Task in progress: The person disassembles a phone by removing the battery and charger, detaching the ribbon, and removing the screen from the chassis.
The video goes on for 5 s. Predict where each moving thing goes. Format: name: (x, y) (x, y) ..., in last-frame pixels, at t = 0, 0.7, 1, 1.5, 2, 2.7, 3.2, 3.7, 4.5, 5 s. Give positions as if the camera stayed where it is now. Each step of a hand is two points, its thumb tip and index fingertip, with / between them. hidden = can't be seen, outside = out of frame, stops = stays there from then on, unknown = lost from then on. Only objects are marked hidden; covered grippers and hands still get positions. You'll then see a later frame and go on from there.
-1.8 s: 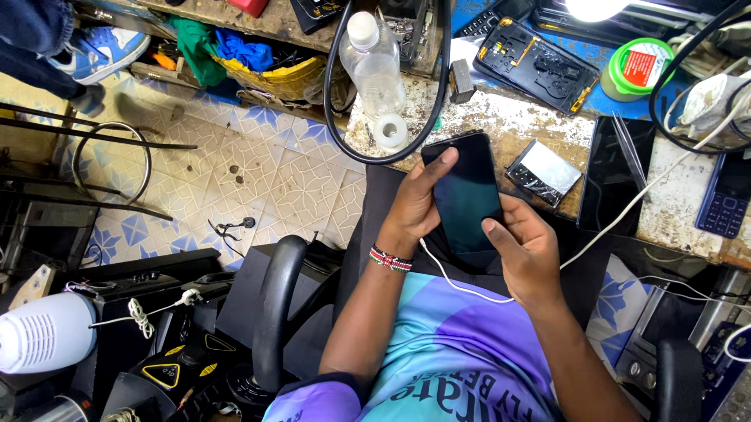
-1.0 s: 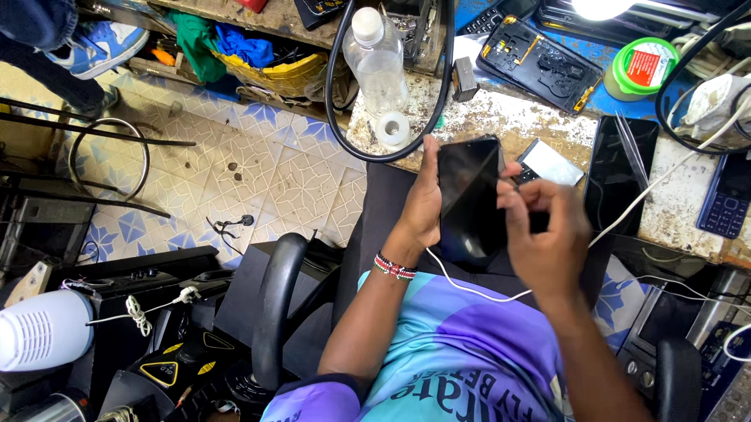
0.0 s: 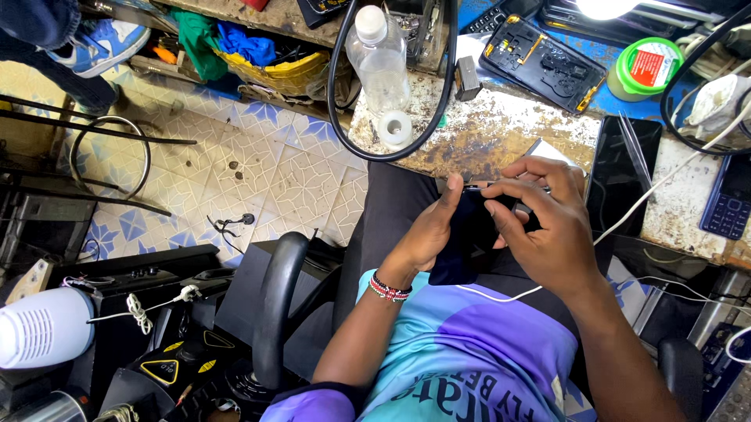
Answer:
phone screen panel with orange ribbon: (466, 236) (462, 259) (461, 237) (493, 188) (527, 224) (525, 197) (517, 190) (501, 186) (496, 181) (458, 179)
grey phone chassis: (468, 230) (462, 253) (461, 232) (484, 181) (481, 177) (494, 177) (502, 185) (498, 183) (491, 181) (458, 179)
small phone circuit board: hidden hidden hidden (472, 153) (465, 141) (479, 143) (496, 140) (486, 136) (472, 141) hidden
left hand: (445, 181)/(475, 188) (462, 204)/(489, 204) (448, 184)/(461, 180) (479, 160)/(479, 130) (457, 169)/(483, 120) (497, 161)/(500, 115) (532, 170)/(508, 117) (498, 141)/(507, 113) (481, 131)/(505, 123) (380, 113)/(464, 99)
right hand: (491, 199)/(487, 185) (474, 237)/(488, 217) (487, 236)/(512, 203) (450, 250)/(490, 193) (459, 247)/(505, 198) (463, 247)/(506, 193) (479, 254)/(504, 190) (477, 248)/(501, 192) (472, 243)/(502, 188) (516, 231)/(481, 203)

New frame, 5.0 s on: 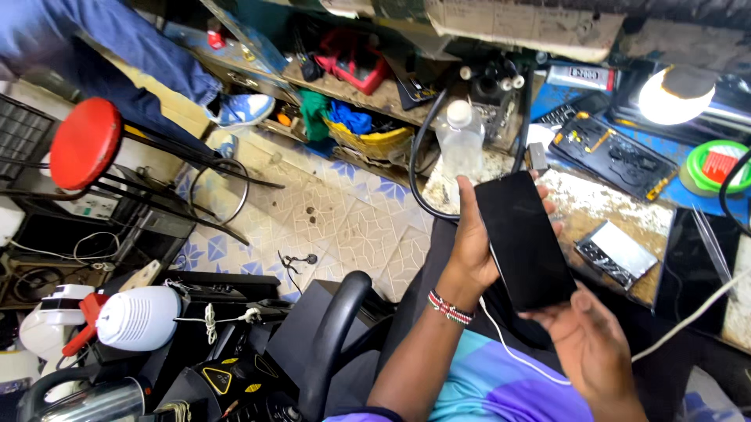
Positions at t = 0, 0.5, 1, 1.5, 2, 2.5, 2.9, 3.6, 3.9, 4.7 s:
phone screen panel with orange ribbon: (524, 241) (493, 246) (462, 297) (428, 303) (430, 298) (477, 264) (533, 243) (569, 254) (581, 251) (575, 265)
grey phone chassis: (524, 241) (497, 246) (462, 294) (438, 302) (438, 296) (477, 262) (528, 235) (526, 243) (534, 239) (557, 260)
small phone circuit board: hidden hidden hidden hidden hidden (464, 200) (509, 217) (517, 199) (531, 217) (543, 213)
left hand: (461, 179)/(535, 176) (429, 193)/(497, 174) (385, 206)/(432, 215) (392, 213)/(400, 231) (382, 214)/(403, 226) (402, 217)/(486, 201) (516, 228)/(535, 191) (506, 213)/(534, 187) (545, 228)/(558, 195) (580, 214)/(562, 199)
right hand: (578, 298)/(545, 268) (517, 324)/(519, 293) (471, 345)/(482, 306) (464, 345)/(466, 326) (467, 342)/(465, 321) (527, 352)/(539, 297) (505, 296)/(548, 246) (526, 306)/(570, 255) (550, 307)/(583, 251) (551, 313)/(574, 261)

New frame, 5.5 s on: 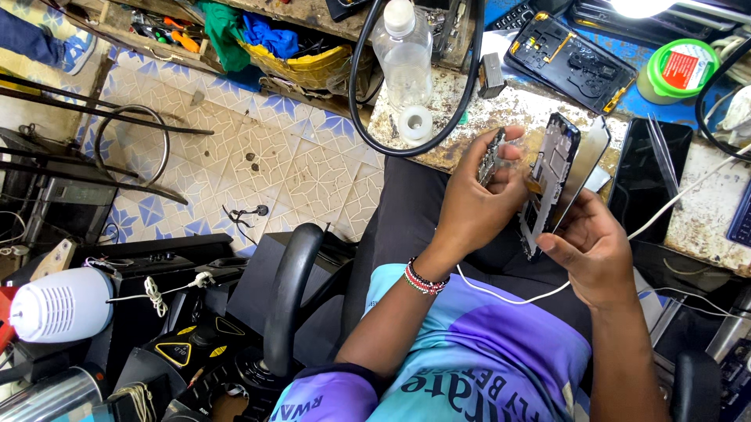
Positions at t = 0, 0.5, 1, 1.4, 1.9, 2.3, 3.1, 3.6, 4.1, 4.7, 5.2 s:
phone screen panel with orange ribbon: (584, 170) (598, 172) (567, 177) (570, 193) (603, 186) (659, 182) (616, 234) (641, 200) (664, 201) (679, 186) (668, 167)
grey phone chassis: (548, 184) (565, 183) (546, 185) (536, 182) (527, 179) (521, 181) (484, 185) (480, 182) (493, 184) (495, 188) (508, 199)
small phone circuit board: (490, 157) (505, 163) (506, 159) (496, 156) (489, 152) (483, 153) (449, 159) (448, 155) (460, 155) (463, 160) (470, 172)
left hand: (519, 174)/(520, 133) (525, 181)/(537, 147) (560, 212)/(542, 137) (550, 193)/(533, 134) (537, 191)/(527, 130) (531, 196)/(520, 133) (477, 173)/(486, 142) (474, 165)/(483, 143) (489, 166)/(497, 145) (488, 170)/(506, 152) (487, 174)/(530, 167)
right hand: (543, 241)/(557, 185) (550, 241)/(570, 186) (535, 246)/(562, 183) (540, 243)/(559, 181) (557, 248)/(574, 184) (583, 252)/(619, 180) (617, 273)/(569, 229) (666, 221)/(606, 195) (687, 221)/(635, 204) (673, 228)/(665, 240) (635, 236)/(685, 224)

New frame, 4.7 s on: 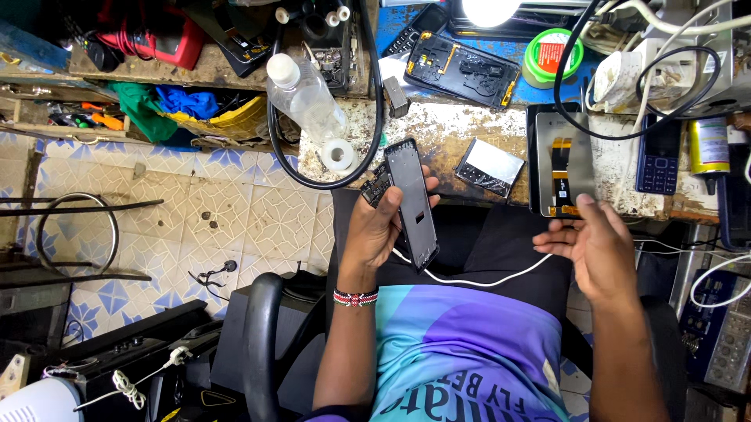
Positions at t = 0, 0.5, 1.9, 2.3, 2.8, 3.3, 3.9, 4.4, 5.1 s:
phone screen panel with orange ribbon: (564, 164) (548, 151) stops
grey phone chassis: (412, 204) (427, 210) (448, 213) (439, 232) stops
small phone circuit board: (377, 185) (387, 194) (439, 168) (438, 191) (439, 191) (442, 196) stops
left hand: (396, 191)/(416, 167) (398, 194)/(441, 175) (415, 185)/(419, 166) (416, 206)/(428, 191) (408, 202)/(424, 190) (405, 201)/(427, 193) (411, 204)/(427, 193) (419, 206)/(434, 191) (422, 208)/(429, 184)
right hand: (582, 197)/(580, 208) (552, 212)/(590, 191) (448, 239)/(444, 215) (454, 205)/(466, 161) (452, 198)/(457, 177) (464, 188)/(463, 177) (464, 192)/(461, 178) (463, 191)/(463, 173) (467, 202)/(459, 200)

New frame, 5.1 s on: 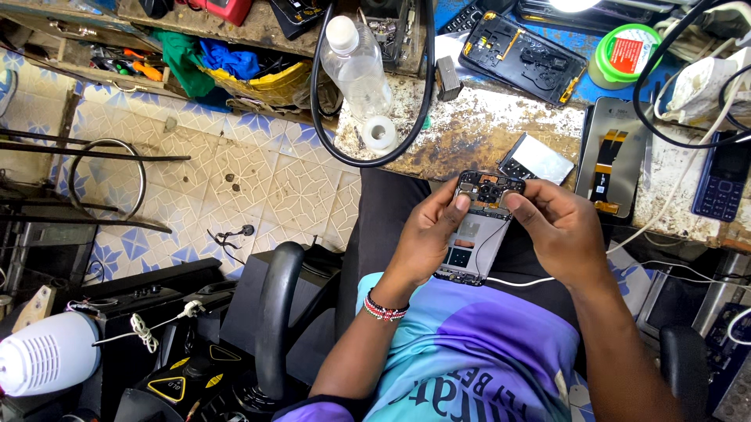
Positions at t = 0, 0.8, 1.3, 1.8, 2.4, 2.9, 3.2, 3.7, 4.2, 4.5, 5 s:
grey phone chassis: (479, 230) (479, 233) (485, 231) (477, 224) (466, 209) (470, 215) (471, 216) (473, 220) (470, 214) (450, 200) (445, 198)
small phone circuit board: (489, 191) (490, 195) (494, 200) (483, 190) (462, 174) (468, 177) (469, 179) (472, 180) (464, 174) (438, 161) (431, 157)
left hand: (464, 200)/(473, 176) (472, 206)/(479, 171) (478, 212)/(486, 173) (463, 203)/(467, 164) (449, 192)/(443, 158) (451, 195)/(447, 159) (454, 197)/(453, 161) (455, 197)/(453, 160) (448, 190)/(445, 157) (424, 179)/(417, 147) (418, 173)/(410, 146)
right hand: (512, 200)/(503, 197) (521, 195)/(507, 190) (514, 186)/(504, 175) (531, 191)/(521, 182) (505, 207)/(506, 197) (513, 194)/(507, 185) (504, 202)/(508, 190) (504, 203)/(511, 188) (500, 213)/(505, 185) (489, 229)/(487, 218) (486, 244)/(483, 228)

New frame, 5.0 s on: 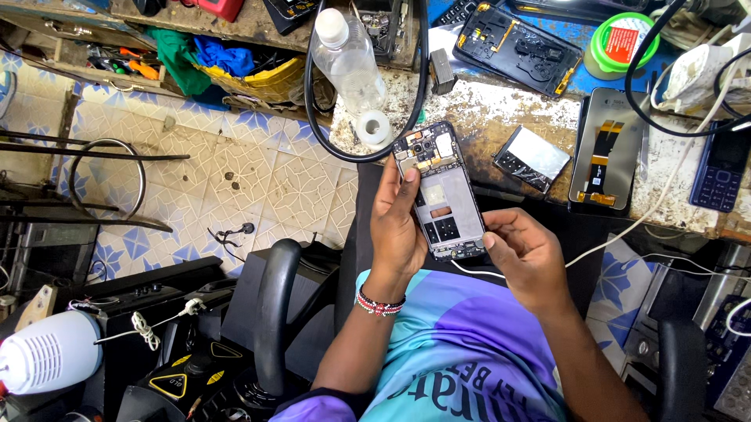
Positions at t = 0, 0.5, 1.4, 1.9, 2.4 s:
grey phone chassis: (441, 192) (425, 204) (394, 233) (416, 238) (426, 250)
left hand: (413, 168)/(405, 140) (400, 165)/(404, 139) (345, 179)/(415, 161) (383, 181)/(445, 174) (394, 193)/(455, 185)
right hand: (482, 238)/(479, 222) (438, 260)/(436, 239) (449, 108)/(440, 100) (458, 206)/(450, 197) (738, 191)/(721, 182)

